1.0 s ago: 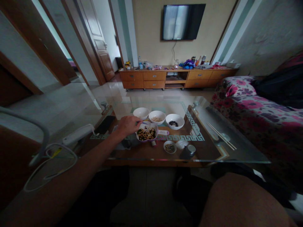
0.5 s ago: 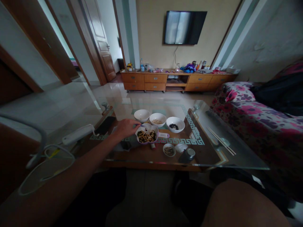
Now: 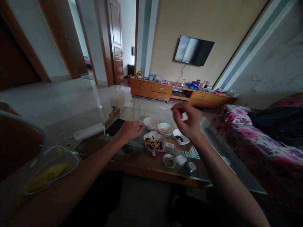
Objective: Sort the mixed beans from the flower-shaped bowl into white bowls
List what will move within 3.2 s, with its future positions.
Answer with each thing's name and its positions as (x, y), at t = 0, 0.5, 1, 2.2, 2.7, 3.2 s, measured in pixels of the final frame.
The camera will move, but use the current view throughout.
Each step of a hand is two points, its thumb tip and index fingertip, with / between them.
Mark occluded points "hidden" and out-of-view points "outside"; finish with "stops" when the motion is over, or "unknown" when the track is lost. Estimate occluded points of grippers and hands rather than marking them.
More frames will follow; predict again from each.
small purple-handled spoon: (145, 127) (135, 128) (131, 127) (132, 140) (148, 133) (149, 136)
left hand: (143, 127)/(144, 126) (135, 128)/(137, 126) (127, 128)/(129, 126) (130, 141)/(132, 140) (147, 133)/(148, 132) (147, 136)/(147, 137)
right hand: (167, 112)/(165, 110) (155, 134)/(154, 135) (155, 133)/(155, 134) (146, 185)/(145, 190) outside outside

